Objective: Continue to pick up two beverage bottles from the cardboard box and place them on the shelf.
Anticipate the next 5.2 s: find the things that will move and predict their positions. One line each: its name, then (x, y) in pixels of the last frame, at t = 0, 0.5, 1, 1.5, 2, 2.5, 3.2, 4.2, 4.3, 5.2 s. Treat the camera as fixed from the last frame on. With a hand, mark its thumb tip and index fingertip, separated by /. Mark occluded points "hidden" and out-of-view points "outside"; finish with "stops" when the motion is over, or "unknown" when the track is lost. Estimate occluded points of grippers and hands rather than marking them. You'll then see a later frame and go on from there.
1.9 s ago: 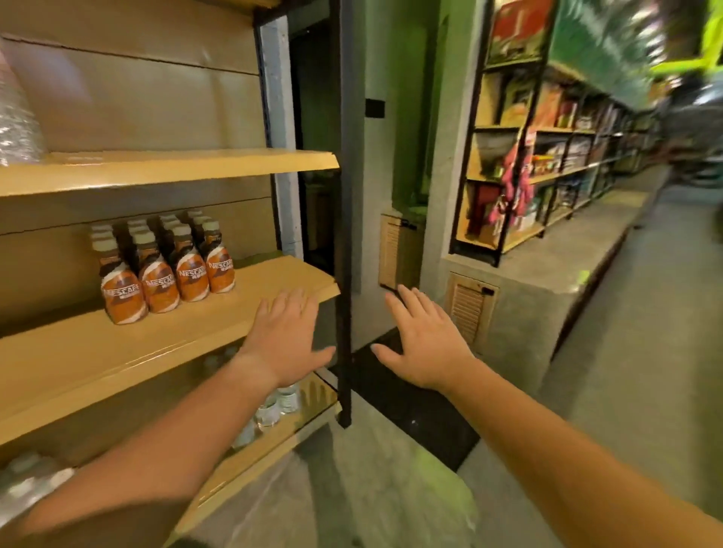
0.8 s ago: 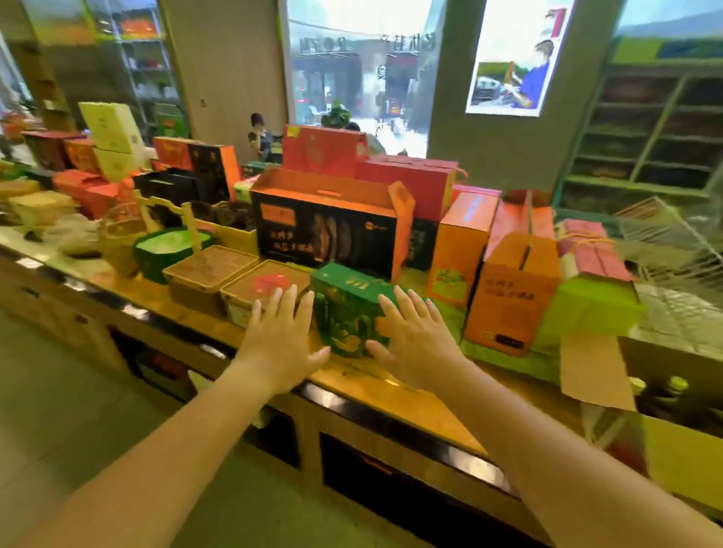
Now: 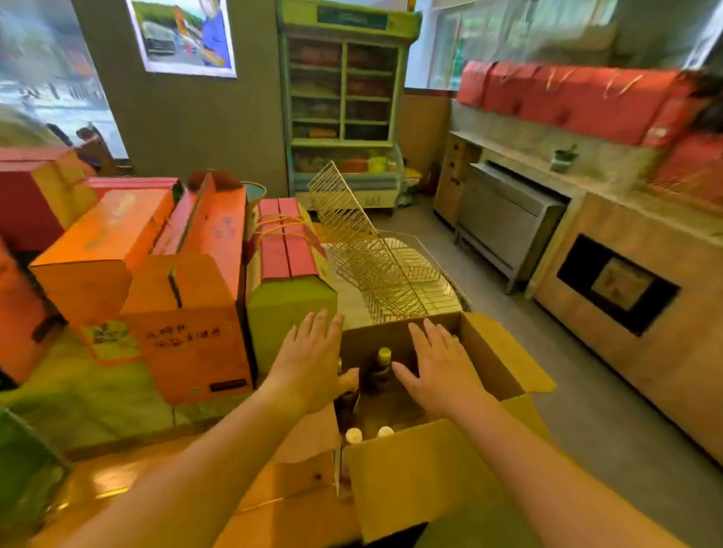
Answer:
Nescafe coffee bottle: hidden (363, 376) (353, 387) (352, 385) (364, 350) (233, 401) hidden hidden hidden hidden
Nescafe coffee bottle: (445, 372) (445, 372) (442, 372) (442, 370) (430, 330) (338, 309) hidden hidden hidden hidden
left hand: (361, 363)/(339, 306) (404, 397)/(380, 395) (368, 399)/(337, 398) (370, 403)/(353, 399) (382, 369)/(362, 355) (275, 408)/(238, 390) unknown
right hand: (395, 359)/(414, 318) (439, 383)/(445, 364) (435, 383)/(453, 371) (433, 386)/(439, 374) (426, 350)/(426, 332) (345, 344)/(328, 310) unknown

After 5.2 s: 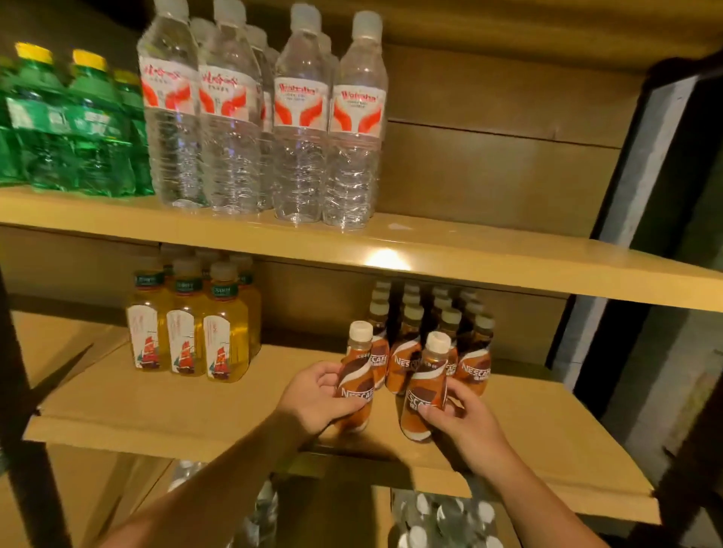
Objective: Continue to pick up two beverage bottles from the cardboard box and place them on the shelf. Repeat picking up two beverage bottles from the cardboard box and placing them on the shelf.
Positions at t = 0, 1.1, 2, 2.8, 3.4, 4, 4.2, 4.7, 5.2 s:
Nescafe coffee bottle: (356, 379) (373, 366) stops
Nescafe coffee bottle: (426, 386) (408, 369) (405, 378) stops
left hand: (364, 406)/(348, 375) (370, 392)/(363, 367) (395, 547)/(385, 427) unknown
right hand: (419, 410)/(425, 381) (413, 393)/(414, 368) (467, 547)/(504, 471) unknown

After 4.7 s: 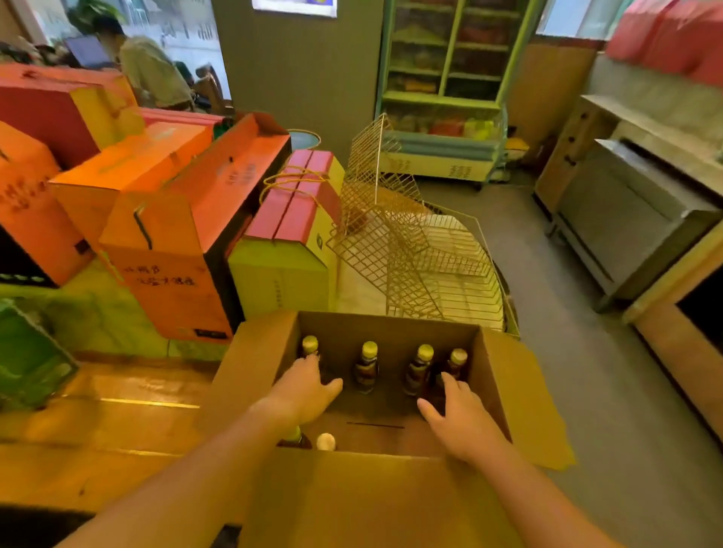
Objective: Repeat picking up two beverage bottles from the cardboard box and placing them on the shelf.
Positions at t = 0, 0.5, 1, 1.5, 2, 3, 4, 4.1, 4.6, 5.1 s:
Nescafe coffee bottle: (311, 349) (314, 357) (328, 361) (332, 351) (309, 321) hidden hidden hidden hidden hidden
Nescafe coffee bottle: (419, 369) (421, 363) (417, 366) (417, 359) (420, 312) hidden hidden hidden hidden hidden
left hand: (340, 380)/(319, 358) (332, 371)/(296, 346) (338, 370)/(321, 354) (346, 362)/(332, 347) (332, 328)/(310, 306) unknown
right hand: (420, 396)/(444, 368) (410, 373)/(441, 356) (400, 378)/(420, 364) (407, 369)/(418, 350) (410, 326)/(417, 300) unknown

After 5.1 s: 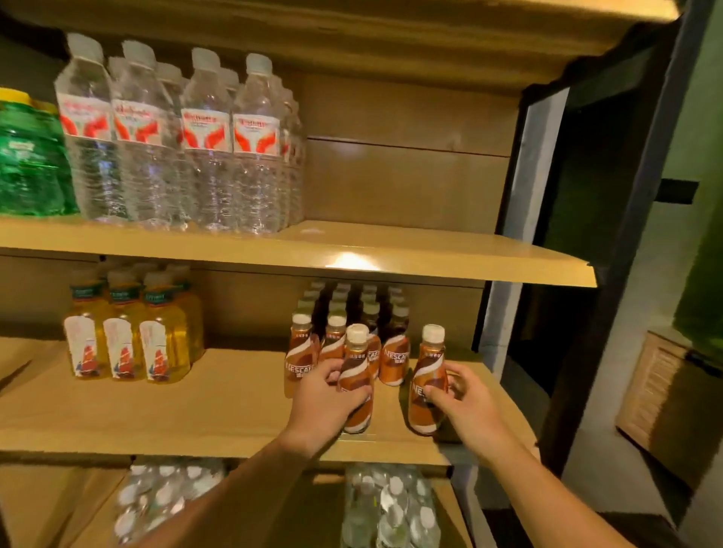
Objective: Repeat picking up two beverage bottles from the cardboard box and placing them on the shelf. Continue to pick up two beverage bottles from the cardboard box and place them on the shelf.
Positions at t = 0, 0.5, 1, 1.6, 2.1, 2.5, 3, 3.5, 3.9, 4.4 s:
Nescafe coffee bottle: (355, 379) (357, 374) (365, 362) (370, 359) (371, 361) (374, 365) (374, 365) hidden hidden hidden
Nescafe coffee bottle: (427, 380) (416, 376) (401, 366) (401, 362) (402, 363) (407, 369) (407, 369) hidden hidden hidden
left hand: (371, 391)/(360, 368) (375, 403)/(349, 371) (377, 392)/(347, 371) (379, 383)/(355, 367) (378, 390)/(361, 367) (404, 433)/(375, 376) outside unknown
right hand: (425, 391)/(432, 367) (412, 407)/(422, 365) (402, 397)/(408, 373) (400, 389)/(406, 365) (399, 388)/(413, 362) (434, 424)/(460, 377) outside unknown

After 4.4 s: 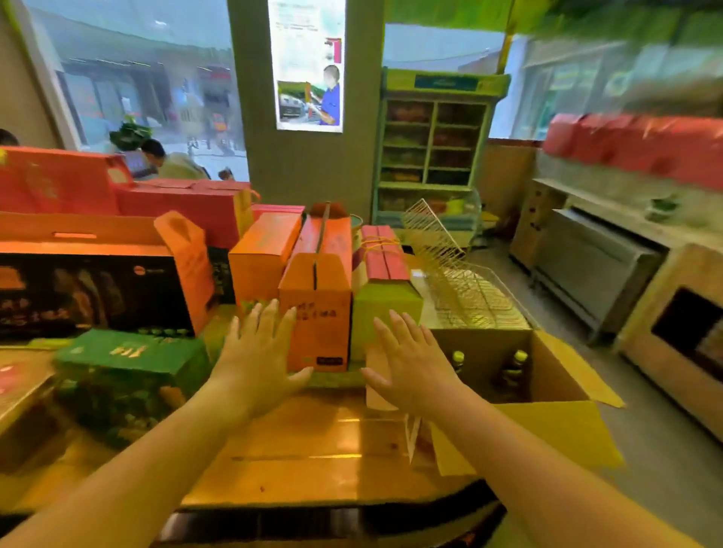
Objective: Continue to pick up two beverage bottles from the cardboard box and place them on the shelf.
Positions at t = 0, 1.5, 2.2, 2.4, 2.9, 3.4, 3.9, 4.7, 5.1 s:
Nescafe coffee bottle: (456, 364) (450, 376) (449, 353) (451, 331) (450, 283) (319, 309) hidden hidden hidden
Nescafe coffee bottle: (514, 374) (512, 369) (507, 353) (506, 332) (498, 274) (387, 262) hidden hidden hidden
left hand: (317, 361)/(290, 300) (461, 388)/(449, 378) (460, 366)/(447, 356) (462, 349)/(451, 337) (445, 305)/(432, 295) (295, 330)/(268, 326) unknown
right hand: (363, 365)/(377, 311) (500, 374)/(523, 369) (499, 360)/(504, 355) (501, 341)/(504, 333) (475, 290)/(478, 273) (334, 285)/(336, 261) unknown

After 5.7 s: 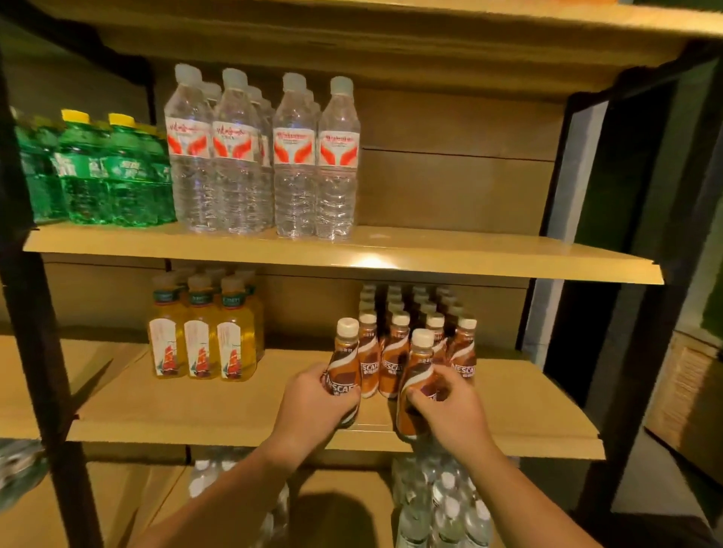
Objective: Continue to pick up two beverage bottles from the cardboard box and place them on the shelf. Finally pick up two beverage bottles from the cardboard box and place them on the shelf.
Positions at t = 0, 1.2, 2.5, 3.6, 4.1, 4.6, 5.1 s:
Nescafe coffee bottle: (343, 372) (368, 368) (377, 379) hidden hidden hidden hidden
Nescafe coffee bottle: (416, 384) (403, 370) (413, 382) hidden hidden hidden hidden
left hand: (363, 392)/(354, 380) (385, 408)/(363, 379) (410, 469)/(381, 378) unknown
right hand: (408, 392)/(417, 369) (389, 398)/(413, 355) (450, 482)/(473, 401) unknown

